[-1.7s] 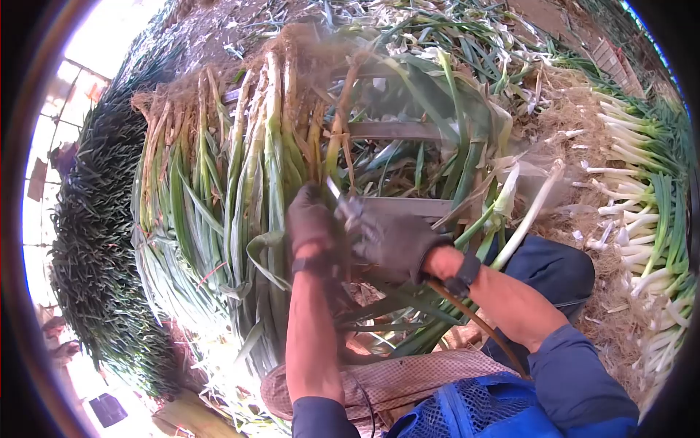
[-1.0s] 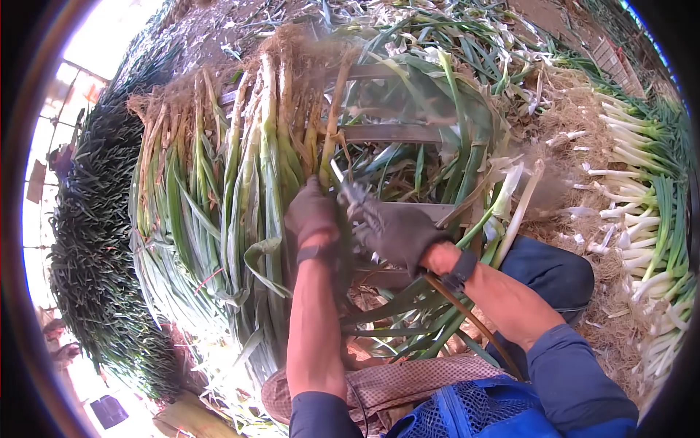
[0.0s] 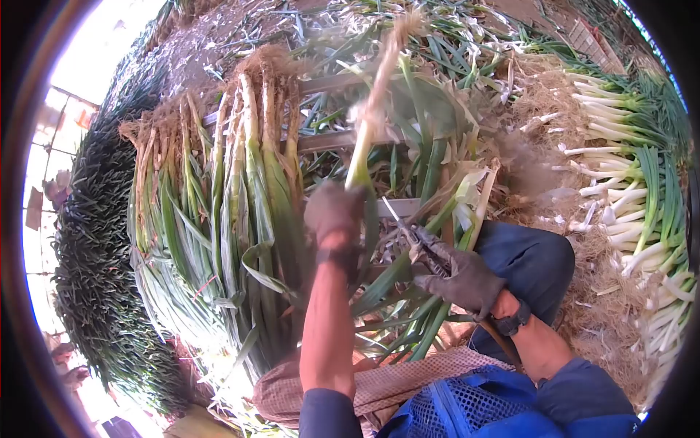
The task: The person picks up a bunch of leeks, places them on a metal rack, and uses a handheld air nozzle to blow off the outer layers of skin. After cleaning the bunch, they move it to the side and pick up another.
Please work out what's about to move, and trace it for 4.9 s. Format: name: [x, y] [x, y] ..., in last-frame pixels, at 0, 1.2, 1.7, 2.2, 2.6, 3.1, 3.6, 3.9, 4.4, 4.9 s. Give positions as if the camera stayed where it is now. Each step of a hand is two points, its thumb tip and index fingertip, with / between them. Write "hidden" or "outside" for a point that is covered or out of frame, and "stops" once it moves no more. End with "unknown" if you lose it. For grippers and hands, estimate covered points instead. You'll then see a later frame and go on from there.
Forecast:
air nozzle with hose: [418, 245] [392, 134] [395, 214] [381, 131] [380, 168] [409, 217] [409, 273] [456, 228] [457, 224] [498, 188]
leek: [355, 184] [358, 191] [367, 217] [371, 220] [373, 225] [393, 260] [355, 252] [389, 255] hidden hidden
left hand: [359, 190]/[340, 198] [364, 199]/[354, 201] [374, 222]/[371, 222] [373, 227]/[378, 230] [373, 236]/[381, 242] [399, 273]/[397, 277] [366, 263]/[362, 262] [399, 270]/[387, 273] [422, 229]/[397, 220] [446, 144]/[407, 141]
right hand: [419, 280]/[420, 241] [386, 160]/[395, 131] [396, 247]/[398, 209] [383, 162]/[384, 136] [386, 202]/[386, 178] [410, 259]/[409, 222] [416, 297]/[415, 255] [450, 268]/[457, 226] [459, 259]/[467, 213] [502, 230]/[503, 190]

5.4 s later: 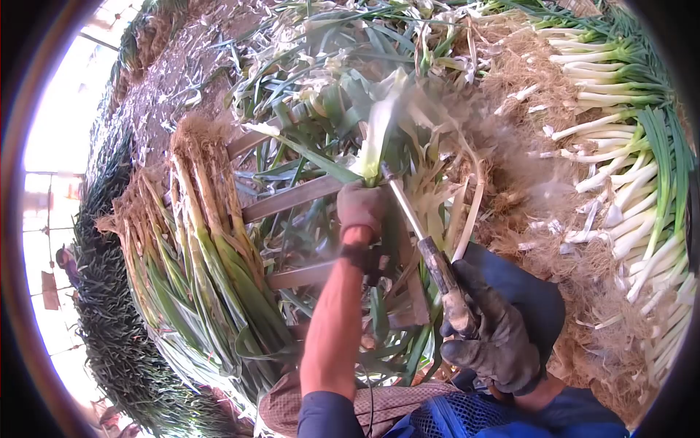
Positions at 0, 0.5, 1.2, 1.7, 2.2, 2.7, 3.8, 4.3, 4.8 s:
air nozzle with hose: [440, 274] [435, 293] [328, 363] [318, 351] [278, 296] [251, 236] [315, 305] [287, 338] [229, 300]
bunch of loose leek leaves: [363, 175] [291, 92] hidden hidden hidden hidden hidden hidden hidden
leek: hidden hidden [245, 265] [282, 312] [278, 294] [284, 287] [327, 322] [424, 337] hidden
left hand: [378, 182]/[374, 185] [168, 60]/[177, 49] [280, 332]/[267, 325] [336, 366]/[330, 361] [290, 322]/[272, 310] [296, 306]/[280, 298] [349, 337]/[338, 329] [373, 361]/[370, 350] [227, 303]/[220, 295]
right hand: [446, 353]/[454, 269] [440, 352]/[445, 280] [351, 395]/[341, 353] [339, 378]/[330, 343] [296, 323]/[289, 291] [263, 258]/[258, 230] [331, 327]/[323, 297] [308, 359]/[294, 326] [246, 327]/[239, 300]

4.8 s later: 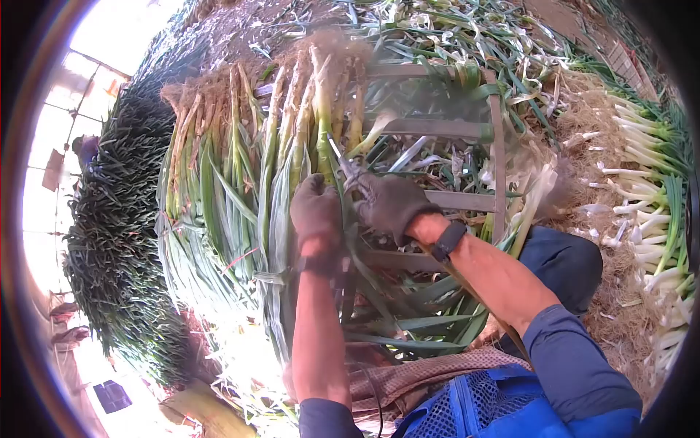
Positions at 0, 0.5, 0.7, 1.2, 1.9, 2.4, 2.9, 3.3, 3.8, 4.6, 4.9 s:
air nozzle with hose: [351, 173] [341, 119] [365, 174] [395, 187] [408, 157] [461, 214] [526, 161] [525, 193] [487, 204] [379, 172] [372, 119]
thick leek: [324, 159] [325, 139] [339, 151] [372, 199] [394, 222] [414, 232] [461, 175] outside [467, 229] [467, 212] [467, 212]
leek: hidden hidden hidden hidden hidden hidden hidden hidden [396, 172] [357, 177] [355, 165]
left hand: [332, 184]/[321, 177] [340, 158]/[321, 154] [343, 169]/[330, 168] [384, 223]/[364, 215] [410, 247]/[392, 234] [429, 257]/[419, 246] [477, 207]/[464, 195] [495, 34]/[478, 31] [455, 252]/[449, 233] [363, 193]/[344, 186] [367, 190]/[344, 183]
right hand: [358, 207]/[358, 180] [349, 149]/[353, 129] [376, 208]/[374, 176] [406, 222]/[407, 193] [415, 186]/[417, 159] [466, 242]/[466, 212] [526, 203]/[524, 174] [528, 226]/[524, 194] [489, 251]/[484, 211] [383, 198]/[385, 171] [375, 133]/[378, 116]

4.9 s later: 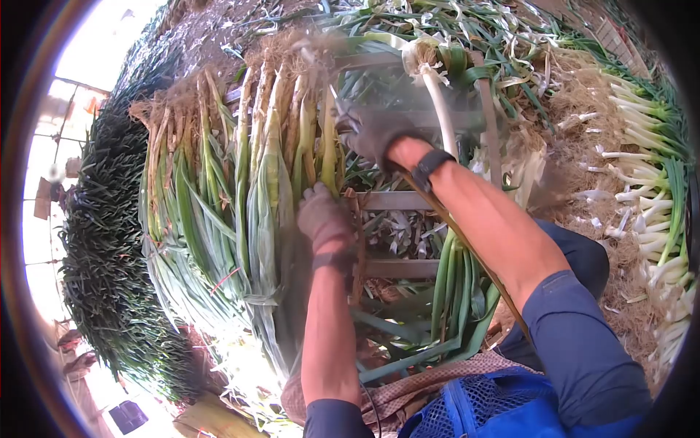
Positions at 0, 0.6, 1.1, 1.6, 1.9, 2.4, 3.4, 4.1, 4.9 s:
air nozzle with hose: [346, 118] [375, 155] [363, 105] [447, 265] [440, 231] [442, 228] [417, 247] [368, 202] [395, 264]
leek: [328, 177] [357, 196] [355, 192] [382, 215] [374, 201] [411, 226] [434, 266] stops
leek: hidden hidden hidden hidden hidden hidden [355, 230] [339, 203] [342, 234]
left hand: [348, 197]/[322, 192] [375, 209]/[342, 195] [374, 209]/[350, 204] [387, 227]/[366, 227] [382, 214]/[357, 215] [421, 245]/[401, 244] [382, 271]/[374, 274] [357, 224]/[331, 210] [355, 258]/[364, 236]
right hand: [349, 135]/[352, 115] [379, 183]/[375, 151] [365, 115]/[366, 104] [459, 298]/[452, 262] [451, 276]/[446, 239] [452, 263]/[446, 223] [431, 295]/[421, 244] [385, 237]/[375, 192] [418, 298]/[400, 255]

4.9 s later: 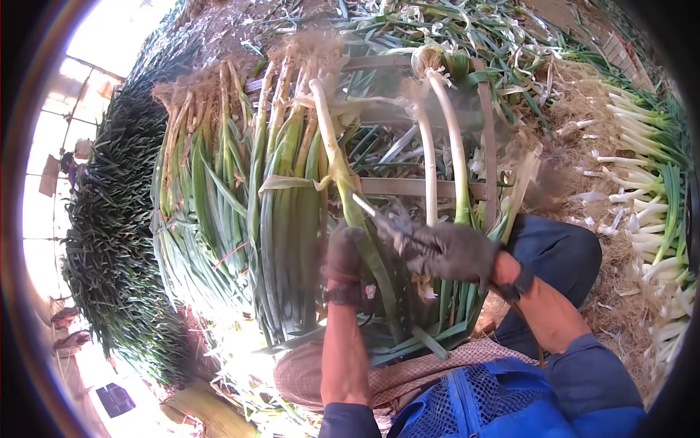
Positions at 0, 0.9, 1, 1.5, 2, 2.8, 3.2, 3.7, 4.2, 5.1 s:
air nozzle with hose: [394, 230] [386, 169] [385, 170] [365, 126] [401, 148] [438, 211] [426, 205] [392, 233] [415, 197] [367, 147]
leek: [349, 197] [372, 214] [374, 214] [384, 213] [405, 228] [489, 207] [480, 219] stops
thick leek: hidden hidden hidden hidden hidden [288, 149] [288, 149] [282, 156] [306, 155] [350, 170]
left hand: [358, 230]/[367, 212] [388, 235]/[382, 213] [391, 234]/[382, 212] [399, 236]/[382, 214] [421, 242]/[402, 219] [499, 266]/[486, 257] [292, 201]/[276, 192] [306, 222]/[288, 209] [310, 226]/[302, 218] [374, 202]/[347, 182]
right hand: [413, 262]/[398, 223] [382, 193]/[381, 167] [389, 195]/[389, 167] [364, 144]/[364, 127] [405, 179]/[404, 155] [461, 248]/[449, 207] [435, 245]/[429, 219] [410, 272]/[404, 235] [421, 243]/[413, 205] [383, 176]/[377, 144]

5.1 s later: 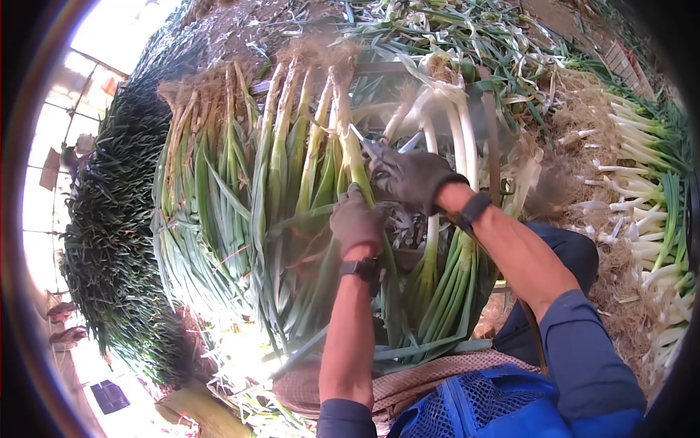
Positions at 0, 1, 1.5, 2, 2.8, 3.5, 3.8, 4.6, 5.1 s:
air nozzle with hose: [374, 153] [428, 228] [455, 276] [439, 225] [444, 223] [455, 217] [500, 213] [382, 248] [382, 166]
thick leek: [358, 175] [395, 207] [410, 227] [405, 225] [401, 213] [394, 183] [397, 129] [429, 201] [429, 201]
leek: hidden [364, 220] [364, 220] [364, 220] [364, 220] hidden hidden [342, 216] [345, 207]
left hand: [379, 208]/[352, 187] [412, 231]/[403, 216] [419, 248]/[413, 242] [411, 243]/[403, 235] [415, 238]/[393, 231] [413, 204]/[405, 190] [423, 161]/[412, 144] [329, 235]/[316, 227] [347, 226]/[331, 216]
right hand: [389, 183]/[384, 150] [448, 262]/[435, 225] [474, 307]/[462, 273] [446, 258]/[442, 224] [450, 254]/[445, 214] [459, 248]/[451, 213] [504, 253]/[496, 218] [395, 268]/[390, 232] [381, 187]/[383, 160]

